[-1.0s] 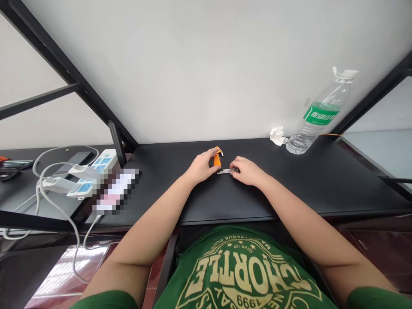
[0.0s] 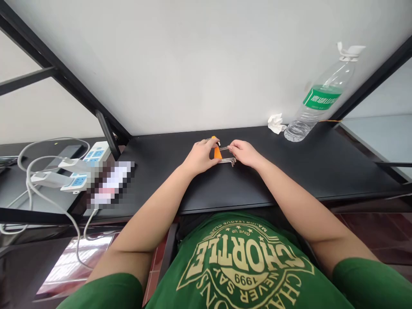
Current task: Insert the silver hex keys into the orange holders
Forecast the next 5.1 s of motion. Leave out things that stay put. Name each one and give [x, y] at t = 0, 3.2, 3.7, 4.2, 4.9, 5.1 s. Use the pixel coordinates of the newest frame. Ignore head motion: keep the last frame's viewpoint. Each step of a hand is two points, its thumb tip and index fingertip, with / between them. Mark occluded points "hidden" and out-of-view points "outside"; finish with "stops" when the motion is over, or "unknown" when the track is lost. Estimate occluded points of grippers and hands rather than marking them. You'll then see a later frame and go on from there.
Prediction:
orange hex key holder: [218, 154] hidden [214, 152] [211, 150] [206, 148] [206, 148]
large silver hex key: [226, 161] [226, 161] [226, 161] [223, 162] [219, 164] [218, 165]

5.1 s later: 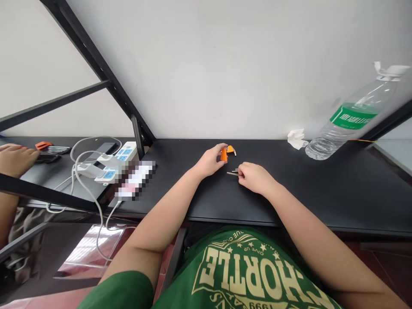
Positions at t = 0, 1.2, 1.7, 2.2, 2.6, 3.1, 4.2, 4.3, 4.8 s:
orange hex key holder: [223, 155] [227, 159] [227, 159] [227, 159] [229, 161] [234, 164] [233, 161] [230, 159] [224, 155]
left hand: [225, 162]/[228, 146] [227, 166]/[232, 152] [228, 166]/[233, 153] [228, 166]/[233, 154] [229, 168]/[235, 156] [235, 171]/[240, 159] [233, 165]/[238, 154] [230, 163]/[235, 151] [227, 161]/[229, 149]
right hand: [243, 176]/[243, 177] [247, 172]/[246, 174] [247, 170]/[245, 171] [250, 171]/[249, 172] [248, 165]/[243, 168] [240, 168]/[239, 168] [235, 161]/[241, 166] [241, 161]/[244, 164] [250, 168]/[248, 170]

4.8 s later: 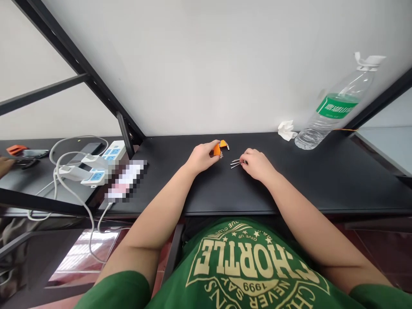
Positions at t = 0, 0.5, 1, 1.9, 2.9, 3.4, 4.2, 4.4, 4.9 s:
orange hex key holder: [217, 151] [219, 153] [225, 156] [225, 155] [228, 158] [219, 152] [220, 152] [220, 153] [224, 156]
silver hex key: hidden hidden hidden hidden hidden [238, 166] [236, 167] [236, 163] [234, 158]
left hand: [219, 156]/[222, 144] [221, 158]/[224, 145] [223, 161]/[229, 148] [224, 160]/[228, 148] [227, 163]/[234, 152] [219, 156]/[222, 144] [219, 156]/[224, 144] [221, 157]/[226, 144] [225, 160]/[231, 148]
right hand: [243, 162]/[241, 164] [243, 165]/[244, 170] [240, 166]/[239, 164] [243, 160]/[243, 161] [230, 160]/[233, 163] [245, 162]/[246, 166] [242, 171]/[243, 173] [242, 170]/[243, 171] [238, 159]/[238, 161]

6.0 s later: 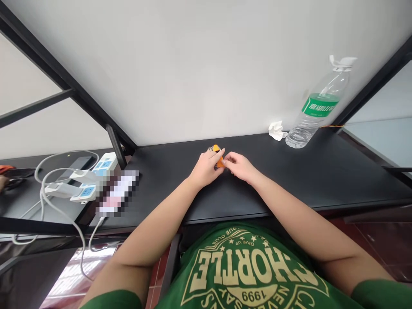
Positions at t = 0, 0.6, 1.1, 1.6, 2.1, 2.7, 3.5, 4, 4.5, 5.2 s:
orange hex key holder: [220, 163] [218, 160] [215, 155] [215, 156] [219, 161] [221, 162] [215, 158] [217, 159] [218, 162] [222, 167]
silver hex key: hidden hidden hidden hidden hidden hidden [230, 166] [226, 157] [226, 161] [226, 166]
left hand: [220, 166]/[225, 151] [218, 164]/[220, 146] [215, 162]/[216, 142] [217, 162]/[218, 146] [219, 166]/[224, 152] [222, 166]/[225, 153] [215, 162]/[219, 150] [216, 164]/[221, 152] [217, 166]/[222, 154] [224, 171]/[227, 164]
right hand: [220, 161]/[225, 164] [221, 160]/[226, 165] [234, 162]/[235, 164] [235, 173]/[237, 173] [233, 164]/[232, 165] [222, 159]/[228, 160] [237, 164]/[235, 166] [234, 166]/[234, 162] [227, 163]/[231, 164] [223, 164]/[229, 163]

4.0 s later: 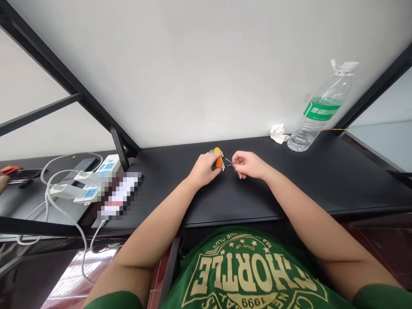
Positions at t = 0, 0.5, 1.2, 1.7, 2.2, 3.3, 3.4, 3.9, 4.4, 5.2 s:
orange hex key holder: [219, 162] [220, 165] [224, 171] [221, 167] [221, 168] [223, 167] [222, 167] [223, 169] [224, 167] [225, 171]
silver hex key: [229, 160] [228, 165] [228, 170] hidden hidden hidden hidden hidden hidden hidden
left hand: [218, 168]/[223, 156] [219, 169]/[224, 157] [226, 175]/[229, 167] [221, 171]/[226, 160] [221, 171]/[226, 161] [223, 171]/[228, 160] stops
right hand: [236, 169]/[236, 166] [229, 167]/[233, 168] [226, 168]/[231, 166] [238, 166]/[238, 166] [243, 170]/[243, 171] [237, 168]/[237, 168] [237, 168]/[237, 168] [233, 167]/[236, 168] [226, 166]/[230, 167] [226, 164]/[233, 171]

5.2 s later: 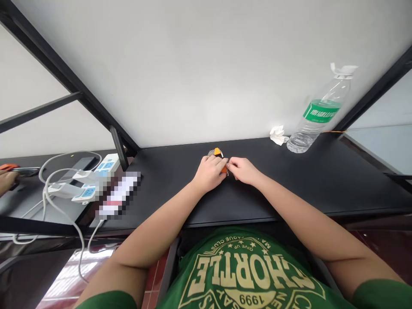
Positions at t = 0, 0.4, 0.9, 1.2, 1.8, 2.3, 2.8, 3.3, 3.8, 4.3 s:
orange hex key holder: [224, 171] [223, 169] [221, 164] [219, 162] [223, 163] [224, 166] [224, 166] [228, 172] [226, 168] [226, 166]
tiny silver hex key: hidden hidden hidden [235, 167] [229, 160] [229, 161] [230, 162] [233, 163] [231, 162] [230, 160]
left hand: [222, 169]/[229, 160] [222, 168]/[228, 158] [220, 166]/[223, 154] [218, 167]/[221, 152] [222, 169]/[224, 159] [223, 170]/[226, 160] [224, 170]/[227, 161] [226, 173]/[231, 166] [225, 172]/[228, 162] [225, 170]/[228, 162]
right hand: [226, 164]/[232, 170] [222, 166]/[232, 170] [222, 167]/[225, 165] [236, 167]/[237, 166] [232, 163]/[231, 163] [232, 162]/[231, 163] [234, 165]/[231, 166] [231, 167]/[232, 161] [232, 161]/[232, 159] [227, 160]/[233, 161]

